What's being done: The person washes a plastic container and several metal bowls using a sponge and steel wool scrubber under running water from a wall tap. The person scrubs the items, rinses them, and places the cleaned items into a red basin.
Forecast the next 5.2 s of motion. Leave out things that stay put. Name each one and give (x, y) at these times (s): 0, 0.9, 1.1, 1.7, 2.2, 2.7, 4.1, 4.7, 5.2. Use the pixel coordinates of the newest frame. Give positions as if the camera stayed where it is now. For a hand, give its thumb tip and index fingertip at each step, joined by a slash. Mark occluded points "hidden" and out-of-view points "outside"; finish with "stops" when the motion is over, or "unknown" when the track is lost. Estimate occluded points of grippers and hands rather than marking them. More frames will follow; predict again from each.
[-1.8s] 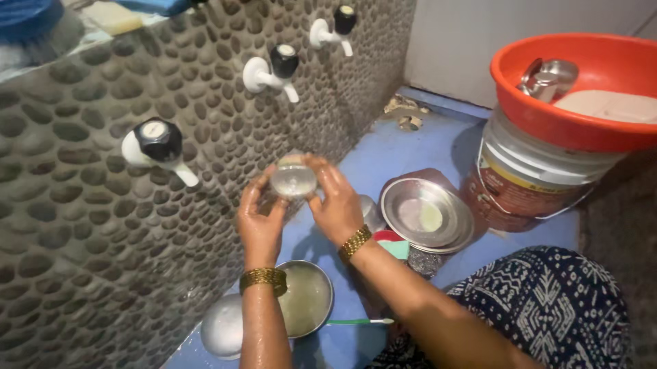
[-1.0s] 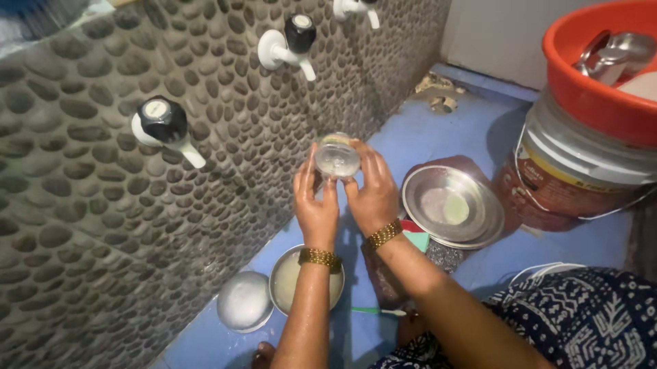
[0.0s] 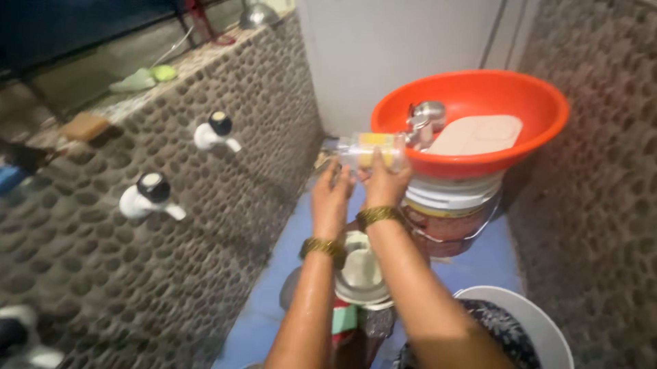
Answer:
left hand: (346, 172)/(341, 161) (299, 230)/(323, 227) (251, 305)/(267, 300) outside outside outside (179, 345)/(203, 348) (206, 350)/(207, 355) (194, 359)/(193, 358)
right hand: (376, 153)/(394, 151) (356, 206)/(351, 204) (317, 275)/(315, 277) outside outside outside (116, 304)/(107, 315) outside outside

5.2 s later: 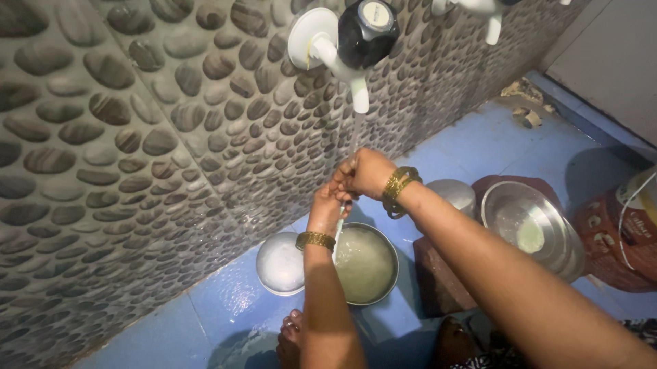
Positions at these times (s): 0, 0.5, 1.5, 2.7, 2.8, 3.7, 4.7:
green and white toothbrush: (341, 220) (337, 216) hidden hidden hidden (361, 182) outside
left hand: (343, 191)/(346, 189) (343, 192)/(349, 187) (335, 204)/(339, 191) (334, 222)/(336, 220) (336, 216)/(334, 223) (348, 196)/(351, 193) (336, 173)/(339, 169)
right hand: (341, 185)/(334, 185) (346, 172)/(339, 172) (343, 190)/(338, 188) (339, 235)/(338, 230) (343, 235)/(342, 229) (359, 178)/(355, 175) outside

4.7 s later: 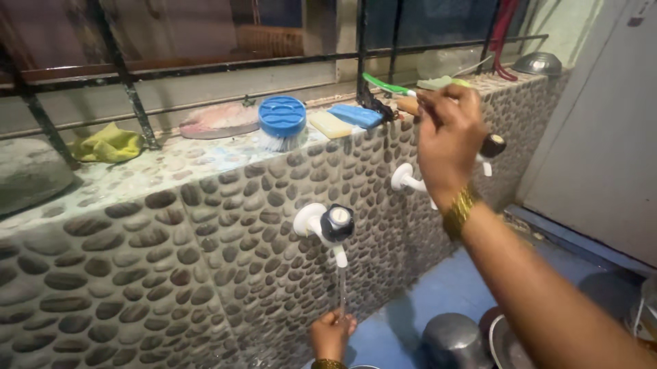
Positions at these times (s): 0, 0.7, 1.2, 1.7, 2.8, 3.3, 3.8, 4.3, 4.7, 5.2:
green and white toothbrush: (392, 88) (347, 99) hidden hidden hidden hidden hidden hidden hidden hidden
wide shallow metal bowl: outside outside outside outside outside outside (364, 366) (379, 347) (394, 359) (398, 362)
left hand: (347, 318)/(349, 314) (353, 330)/(354, 326) (356, 340)/(356, 334) outside outside outside outside/(336, 349) outside/(360, 333) outside/(358, 352) (366, 366)/outside
right hand: (424, 106)/(422, 93) (369, 87)/(372, 84) (373, 366)/(371, 339) outside outside outside (362, 246)/(355, 222) (338, 250)/(340, 221) outside outside

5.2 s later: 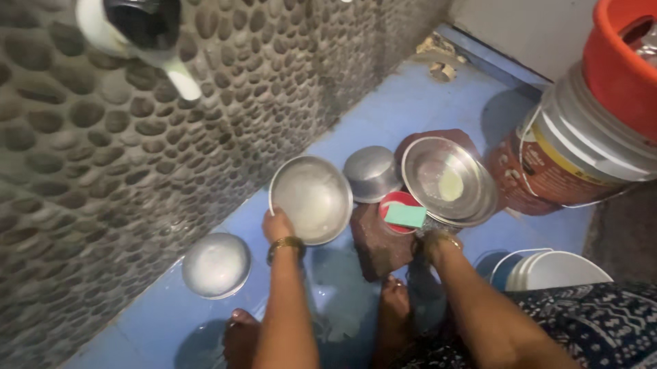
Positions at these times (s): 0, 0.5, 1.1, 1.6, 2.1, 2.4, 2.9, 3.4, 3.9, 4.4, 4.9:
wide shallow metal bowl: (310, 200) (304, 203) (293, 202) (296, 203) (299, 203) (299, 203) (307, 205) (298, 216) (285, 215) (246, 218) (269, 201)
steel wool scrubber: (427, 237) (430, 182) (395, 201) (386, 204) (416, 190) (397, 204) (416, 264) (415, 280) (357, 270) (305, 227) (263, 210)
left hand: (277, 209)/(283, 212) (279, 208)/(270, 206) (265, 204)/(263, 207) (270, 205)/(268, 208) (271, 206)/(269, 208) (271, 205)/(271, 208) (277, 204)/(280, 210) (275, 205)/(270, 211) (271, 201)/(258, 197) (225, 207)/(220, 190) (250, 218)/(247, 180)
right hand: (432, 235)/(430, 234) (423, 214)/(423, 189) (400, 217)/(393, 203) (385, 208)/(400, 201) (403, 201)/(410, 196) (389, 211)/(414, 200) (415, 245)/(437, 256) (408, 266)/(424, 273) (353, 252)/(362, 250) (323, 222)/(323, 218) (268, 237)/(263, 231)

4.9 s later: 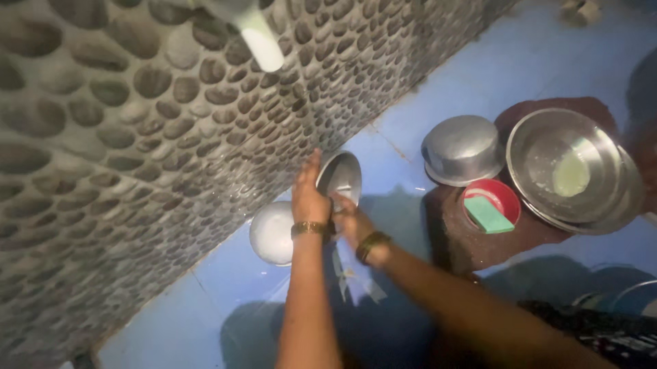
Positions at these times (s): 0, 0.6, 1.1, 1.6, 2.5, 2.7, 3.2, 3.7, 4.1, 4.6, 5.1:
wide shallow metal bowl: (340, 184) (338, 197) (336, 202) (293, 225) (313, 205) (330, 214) (351, 209) (365, 199) (372, 189) stops
steel wool scrubber: (337, 205) (336, 215) (335, 220) (335, 203) (335, 203) (335, 203) (353, 234) (384, 213) (382, 195) (396, 160) (399, 164)
left hand: (314, 194)/(315, 151) (309, 202)/(318, 169) (309, 199)/(308, 177) (255, 203)/(256, 195) (274, 192)/(273, 181) (305, 196)/(301, 179) (328, 189)/(333, 172) (346, 174)/(349, 156) (347, 172)/(362, 146) stops
right hand: (330, 215)/(324, 205) (334, 250)/(317, 235) (331, 265)/(323, 248) (351, 221)/(347, 214) (378, 244)/(375, 240) (370, 239)/(357, 219) (346, 254)/(339, 242) (354, 242)/(352, 234) (358, 218)/(348, 198) (380, 210)/(366, 191) (378, 206)/(375, 191)

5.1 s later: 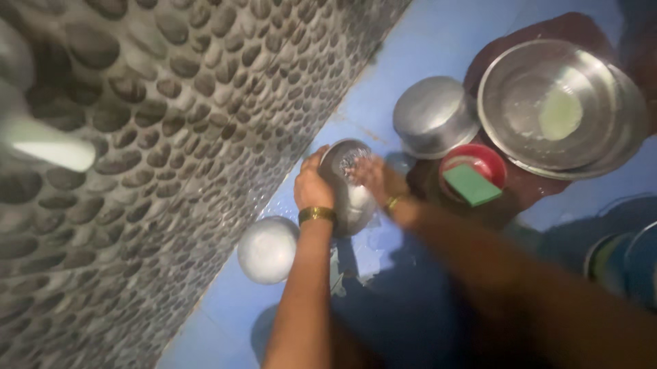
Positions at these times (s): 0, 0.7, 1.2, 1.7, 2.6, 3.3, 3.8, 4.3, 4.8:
steel wool scrubber: (352, 166) (341, 209) (324, 170) (314, 177) (322, 174) hidden hidden (334, 208) (350, 174)
right hand: (363, 197)/(356, 182) (349, 236)/(348, 226) (352, 184)/(341, 170) (346, 200)/(327, 180) (360, 202)/(351, 183) (336, 230)/(327, 209) (340, 223)/(329, 191) (349, 235)/(341, 215) (365, 200)/(361, 190)

